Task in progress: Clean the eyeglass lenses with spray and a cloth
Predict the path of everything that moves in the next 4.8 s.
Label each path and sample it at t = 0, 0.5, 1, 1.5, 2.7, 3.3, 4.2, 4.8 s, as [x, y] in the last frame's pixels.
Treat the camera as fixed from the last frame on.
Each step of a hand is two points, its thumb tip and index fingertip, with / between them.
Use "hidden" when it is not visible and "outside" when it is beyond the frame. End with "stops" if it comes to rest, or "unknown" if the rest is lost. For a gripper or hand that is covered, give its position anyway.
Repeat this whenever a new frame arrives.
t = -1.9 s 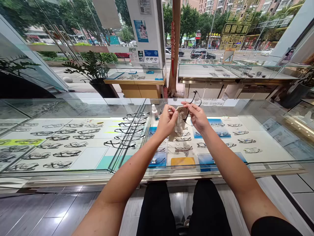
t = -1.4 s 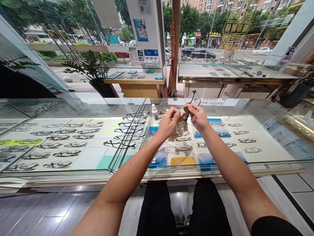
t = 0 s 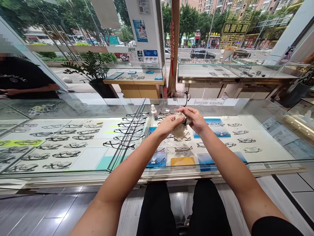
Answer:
left hand: [186, 117]/[184, 122] [188, 119]/[185, 117] [188, 123]/[186, 120] [189, 120]/[185, 118] [186, 122]/[189, 117] [188, 125]/[188, 116] [185, 115]/[183, 115] [181, 112]/[184, 118]

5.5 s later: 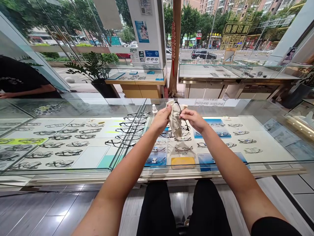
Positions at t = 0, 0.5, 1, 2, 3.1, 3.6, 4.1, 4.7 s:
left hand: [173, 104]/[177, 112] [175, 107]/[178, 112] [180, 113]/[180, 109] [174, 106]/[176, 113] [177, 106]/[174, 112] [173, 105]/[173, 111] [181, 114]/[177, 108] [176, 106]/[174, 112]

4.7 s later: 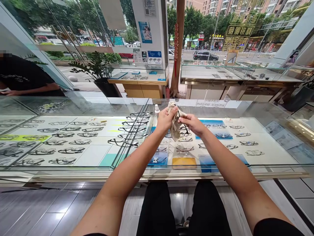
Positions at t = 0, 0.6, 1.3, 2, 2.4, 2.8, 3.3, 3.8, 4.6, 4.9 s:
black-framed eyeglasses: [179, 115] [181, 114] [194, 106] [206, 99] [199, 101] [185, 110] [185, 111] [177, 103] stops
beige cleaning cloth: [175, 121] [177, 119] [183, 113] [202, 145] [199, 148] stops
left hand: [179, 107]/[176, 112] [183, 115]/[181, 109] [180, 105]/[178, 113] [203, 141]/[204, 143] [186, 115]/[187, 118] [186, 118]/[179, 98] [187, 118]/[180, 103] [175, 107]/[162, 95] [175, 107]/[163, 97] [175, 107]/[164, 97]
right hand: [178, 119]/[178, 122] [182, 115]/[182, 118] [194, 105]/[194, 108] [209, 97]/[207, 100] [201, 100]/[201, 104] [189, 112]/[191, 117] [188, 114]/[190, 118] [190, 108]/[194, 100] [187, 109]/[192, 99] [188, 109]/[193, 99]

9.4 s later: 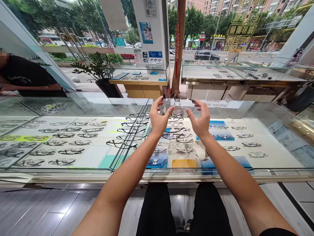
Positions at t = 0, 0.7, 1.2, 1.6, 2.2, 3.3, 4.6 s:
right hand: [187, 110]/[192, 100] [187, 110]/[191, 99] [188, 110]/[193, 98] [188, 110]/[193, 98] [187, 109]/[191, 99] [188, 110]/[193, 98] [196, 102]/[191, 103]

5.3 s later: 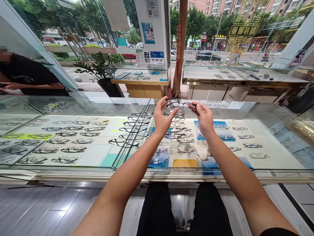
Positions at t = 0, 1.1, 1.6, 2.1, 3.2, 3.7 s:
black-framed eyeglasses: [179, 104] [182, 112] [185, 108] [180, 106] [144, 106] [145, 108]
left hand: [178, 109]/[167, 97] [182, 116]/[179, 100] [178, 110]/[177, 107] [186, 113]/[183, 116] [141, 108]/[143, 107] [143, 110]/[144, 109]
right hand: [197, 103]/[192, 104] [184, 114]/[185, 116] [186, 111]/[187, 112] [183, 114]/[180, 114] [201, 110]/[210, 116] [201, 112]/[210, 116]

